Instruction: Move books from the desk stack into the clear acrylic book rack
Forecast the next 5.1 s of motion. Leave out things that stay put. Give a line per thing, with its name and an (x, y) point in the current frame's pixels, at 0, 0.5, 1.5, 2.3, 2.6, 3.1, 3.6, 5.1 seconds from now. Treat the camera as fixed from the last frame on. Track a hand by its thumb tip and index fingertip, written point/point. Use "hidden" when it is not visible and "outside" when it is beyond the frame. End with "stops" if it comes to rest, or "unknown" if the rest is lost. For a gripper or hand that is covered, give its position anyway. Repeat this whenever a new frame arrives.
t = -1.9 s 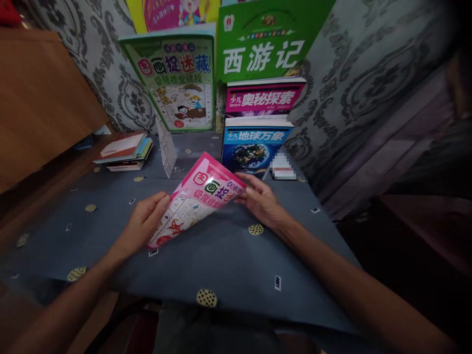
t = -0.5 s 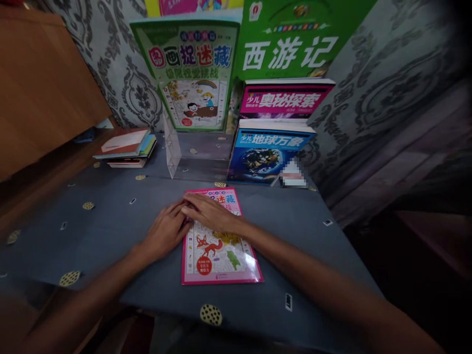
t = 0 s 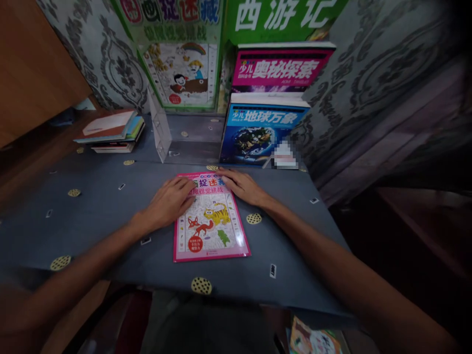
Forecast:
pink picture book with tiger and fox cover: (209, 214) (209, 214) (209, 214) (204, 217) (197, 201) (183, 195) (181, 176) (170, 77)
left hand: (195, 196)/(197, 191) (210, 191)/(213, 186) (196, 188)/(203, 181) (188, 199)/(190, 194) (176, 174)/(179, 168) (154, 201)/(161, 197) (153, 180)/(153, 172) (145, 84)/(139, 67)
right hand: (222, 176)/(212, 171) (249, 242)/(228, 233) (240, 257)/(230, 226) (224, 220)/(224, 197) (226, 198)/(215, 187) (221, 204)/(214, 203) (221, 180)/(213, 178) (207, 70)/(199, 74)

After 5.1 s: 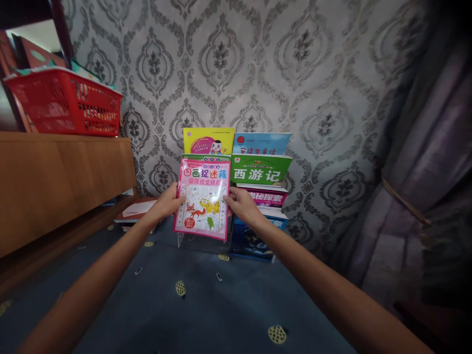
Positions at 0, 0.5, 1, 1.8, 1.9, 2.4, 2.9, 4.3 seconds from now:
pink picture book with tiger and fox cover: (203, 199) (204, 167) (203, 168) (206, 182) stops
right hand: (222, 197)/(218, 198) (224, 171)/(220, 171) (225, 171)/(219, 170) (230, 180)/(225, 179) (230, 179)/(227, 176) (231, 175)/(231, 163) (232, 174)/(228, 168) (224, 184)/(216, 176)

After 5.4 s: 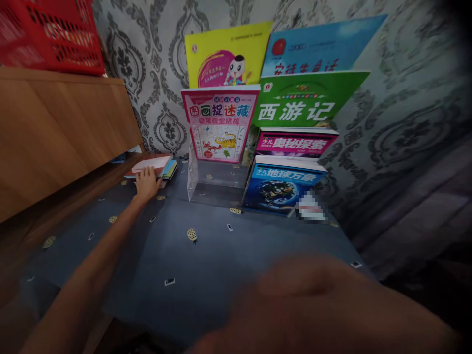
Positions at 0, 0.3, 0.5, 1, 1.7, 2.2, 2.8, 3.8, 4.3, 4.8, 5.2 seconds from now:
brown picture book with robed figure on cover: (150, 166) (151, 165) (153, 165) (150, 169) (150, 182) (157, 212) (157, 221) (237, 271) (299, 299) (288, 298) (274, 291)
left hand: (160, 178)/(154, 167) (159, 176)/(155, 172) (158, 175)/(154, 173) (160, 179)/(155, 176) (155, 195)/(158, 192) (170, 227)/(167, 226) (149, 202)/(146, 199) (205, 251)/(193, 248) (249, 252)/(238, 253) (251, 248)/(245, 247) (246, 248)/(245, 247)

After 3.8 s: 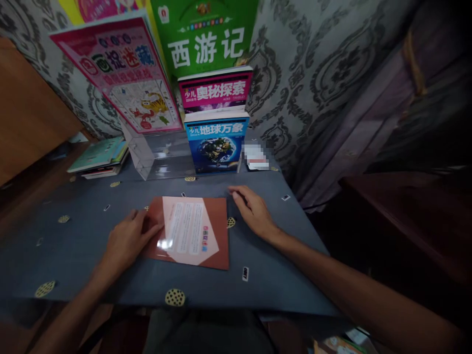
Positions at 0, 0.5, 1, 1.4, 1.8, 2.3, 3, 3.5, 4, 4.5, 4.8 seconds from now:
brown picture book with robed figure on cover: (187, 230) (228, 236) (224, 238) (214, 236) stops
left hand: (158, 222)/(148, 223) (194, 212)/(187, 215) (197, 208)/(196, 209) (194, 209)/(196, 209) (193, 210)/(196, 209) (176, 218)/(183, 211) (174, 218)/(185, 213) (208, 263)/(211, 241) (221, 277)/(224, 248) (211, 277)/(219, 264) (211, 280)/(220, 262)
right hand: (234, 193)/(225, 191) (250, 195)/(240, 192) (241, 205)/(233, 201) (205, 226)/(197, 210) (231, 223)/(230, 203) (233, 221)/(234, 202) (173, 268)/(166, 250) (238, 220)/(229, 205) (238, 222)/(230, 212) (173, 241)/(163, 239) (174, 217)/(166, 212)

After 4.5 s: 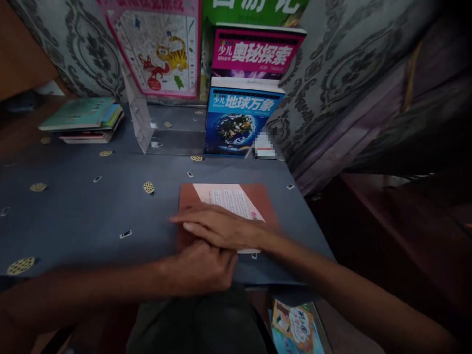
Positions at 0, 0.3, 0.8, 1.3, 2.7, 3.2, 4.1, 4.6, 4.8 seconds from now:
left hand: (225, 256)/(231, 244) (226, 259)/(233, 242) (225, 259)/(236, 242) (211, 238)/(245, 220) (193, 197)/(200, 190) stops
right hand: (190, 219)/(175, 217) (185, 195)/(173, 189) (243, 206)/(233, 194) (304, 194)/(263, 202) (183, 191)/(178, 176) (238, 172)/(227, 166) (211, 288)/(199, 246) (236, 206)/(228, 188) (233, 181)/(229, 170)

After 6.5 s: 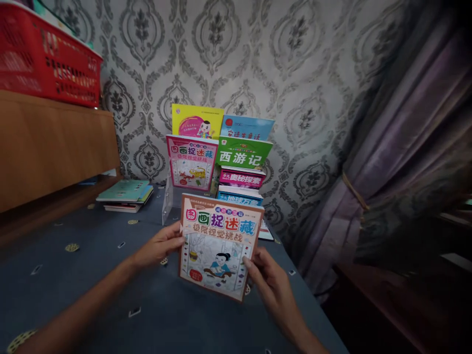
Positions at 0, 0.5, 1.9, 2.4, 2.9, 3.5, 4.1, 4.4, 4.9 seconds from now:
brown picture book with robed figure on cover: (218, 250) (212, 251) (195, 143) (194, 149) (193, 149) (192, 161) stops
left hand: (189, 240)/(200, 231) (183, 249)/(186, 248) (166, 150)/(170, 144) (169, 154)/(173, 150) unknown

